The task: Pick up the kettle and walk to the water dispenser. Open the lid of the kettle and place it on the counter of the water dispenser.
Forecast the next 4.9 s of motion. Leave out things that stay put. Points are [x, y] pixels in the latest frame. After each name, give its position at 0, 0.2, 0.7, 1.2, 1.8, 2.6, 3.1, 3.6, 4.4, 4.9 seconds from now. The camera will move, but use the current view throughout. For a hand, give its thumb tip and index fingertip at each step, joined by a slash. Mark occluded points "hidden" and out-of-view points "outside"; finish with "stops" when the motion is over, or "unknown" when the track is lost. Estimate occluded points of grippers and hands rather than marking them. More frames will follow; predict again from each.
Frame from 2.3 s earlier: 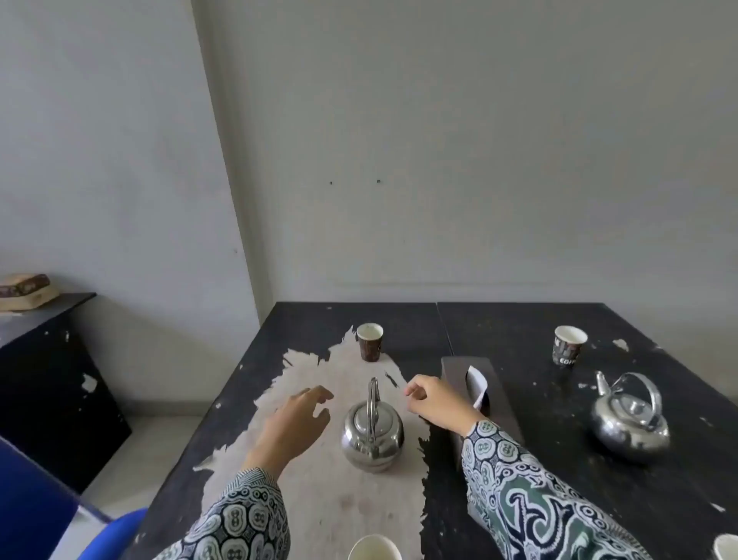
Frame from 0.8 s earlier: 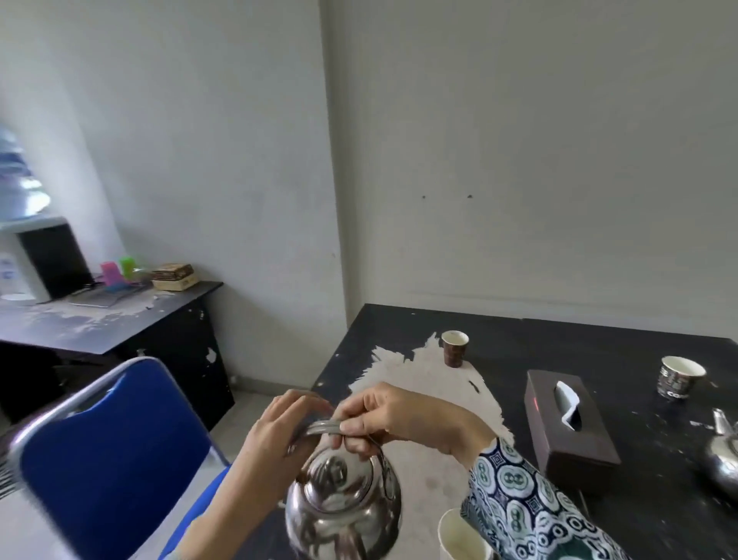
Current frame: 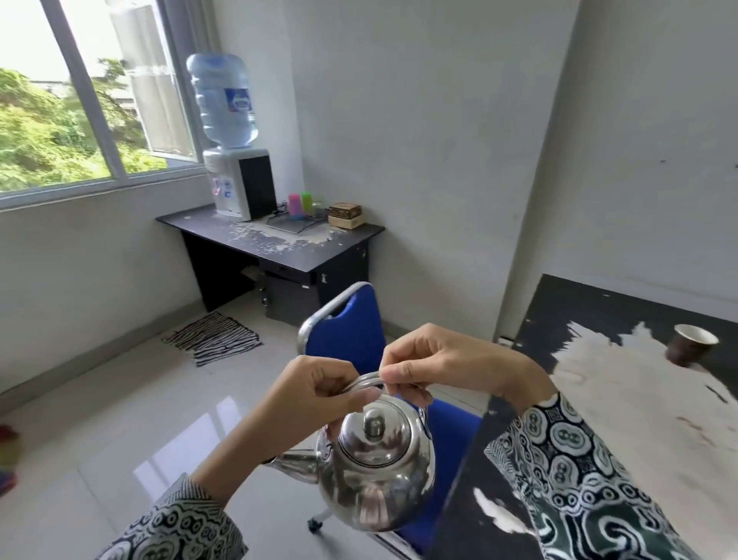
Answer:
stainless steel kettle: [376, 464] [263, 404] [198, 302] [191, 245] [182, 209] [211, 208] [207, 203] [209, 208] [211, 214] [212, 214]
round steel kettle lid: [374, 432] [257, 374] [191, 279] [185, 227] [176, 195] [206, 196] [202, 189] [202, 193] [206, 198] [206, 197]
left hand: [384, 391]/[351, 412] [277, 348]/[258, 366] [203, 255]/[191, 277] [192, 213]/[183, 232] [187, 190]/[187, 199] [214, 198]/[217, 200] [212, 195]/[216, 199] [197, 208]/[209, 198] [208, 208]/[219, 206] [209, 209]/[218, 208]
right hand: [379, 373]/[391, 393] [279, 334]/[286, 348] [210, 260]/[213, 270] [196, 219]/[195, 225] [188, 193]/[186, 196] [215, 198]/[213, 199] [212, 194]/[208, 196] [198, 209]/[201, 212] [207, 207]/[222, 208] [211, 208]/[221, 208]

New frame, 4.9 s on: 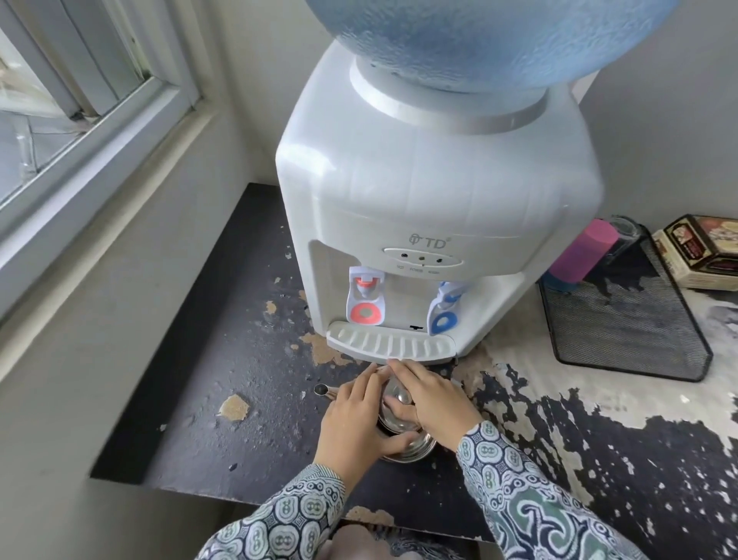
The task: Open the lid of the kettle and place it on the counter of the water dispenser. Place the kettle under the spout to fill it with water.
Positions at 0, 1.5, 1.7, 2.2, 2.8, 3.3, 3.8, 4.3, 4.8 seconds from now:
stainless steel kettle: [399, 420] [400, 419] [398, 418] [363, 369] [360, 347] [354, 354] [362, 351] stops
round steel kettle lid: [398, 401] [483, 430] stops
left hand: [420, 435]/[389, 371] [417, 473]/[399, 375] [394, 481]/[389, 380] [366, 421]/[338, 322] [364, 387]/[331, 290] [362, 382]/[330, 285] [363, 382]/[333, 289] stops
right hand: [383, 397]/[386, 357] [433, 406]/[431, 391] [415, 405]/[429, 379] [390, 335]/[393, 331] [369, 342]/[402, 299] [373, 320]/[375, 322] [396, 296]/[385, 325] [382, 350]/[378, 349] [382, 350]/[380, 350]

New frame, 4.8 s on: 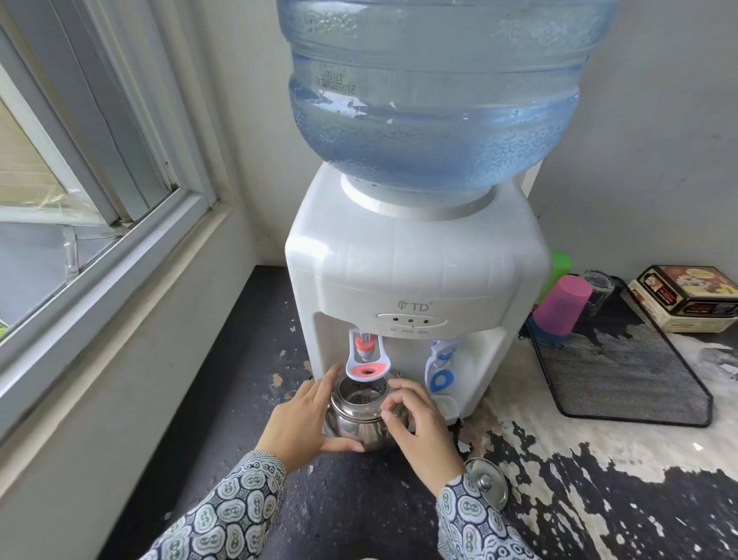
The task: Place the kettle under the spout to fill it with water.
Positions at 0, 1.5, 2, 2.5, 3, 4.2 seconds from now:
right hand: [385, 412]/[383, 412] [384, 414]/[382, 410] [384, 413]/[381, 409] [383, 414]/[381, 409] [388, 345]/[390, 373] [379, 351]/[388, 379]

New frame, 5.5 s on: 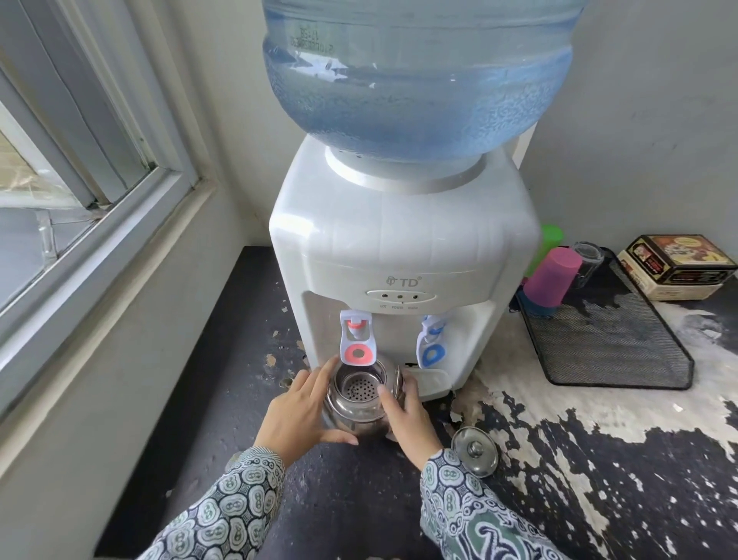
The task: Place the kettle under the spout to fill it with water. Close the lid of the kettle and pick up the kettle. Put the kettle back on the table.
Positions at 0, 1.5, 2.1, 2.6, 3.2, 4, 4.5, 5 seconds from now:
stainless steel kettle: [362, 398] [388, 461] [383, 464] [381, 464] [380, 460] [389, 463] outside outside
round steel kettle lid: [474, 451] [456, 420] [391, 456] [387, 456] [385, 451] [394, 452] outside hidden
left hand: [366, 430]/[332, 366] [387, 521]/[369, 423] [397, 515]/[366, 414] [394, 511]/[373, 425] [391, 515]/[371, 440] [363, 426]/[367, 406] [524, 505]/[516, 491] outside
right hand: [375, 387]/[391, 364] [450, 421]/[452, 408] [383, 452]/[382, 435] [378, 454]/[377, 434] [375, 459]/[374, 434] [405, 438]/[416, 447] outside unknown

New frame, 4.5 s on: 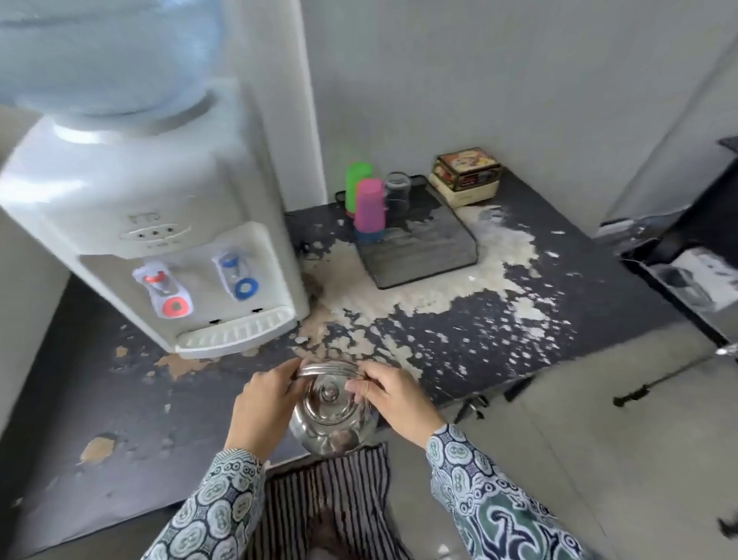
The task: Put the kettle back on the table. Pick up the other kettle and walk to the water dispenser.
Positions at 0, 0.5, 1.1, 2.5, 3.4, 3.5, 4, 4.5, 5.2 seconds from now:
stainless steel kettle: [332, 410] [698, 512] outside outside outside outside outside outside outside
round steel kettle lid: [330, 397] [725, 501] outside outside outside outside outside outside outside
left hand: [308, 365]/[309, 361] outside/[701, 482] outside outside outside outside outside outside outside
right hand: [342, 380]/[354, 393] outside outside outside outside outside outside outside outside

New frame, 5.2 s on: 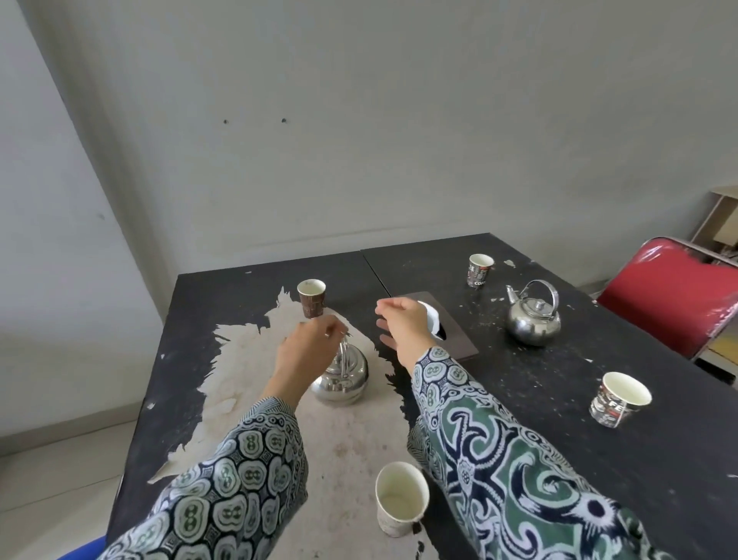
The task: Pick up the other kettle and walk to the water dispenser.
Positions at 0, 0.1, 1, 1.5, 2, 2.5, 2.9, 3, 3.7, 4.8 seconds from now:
stainless steel kettle: [534, 321] [534, 321] [538, 321] [517, 331] [514, 328] [530, 362] [497, 484] outside hidden hidden
left hand: [338, 330]/[349, 334] [355, 321]/[369, 326] [520, 315]/[517, 304] [541, 337]/[537, 304] [540, 367]/[540, 320] [572, 378]/[571, 354] [565, 477]/[566, 461] outside unknown
right hand: [384, 307]/[379, 306] [398, 300]/[393, 299] [570, 291]/[568, 289] [543, 292]/[540, 298] [548, 305]/[553, 307] [584, 317]/[598, 321] [630, 462]/[629, 472] outside unknown

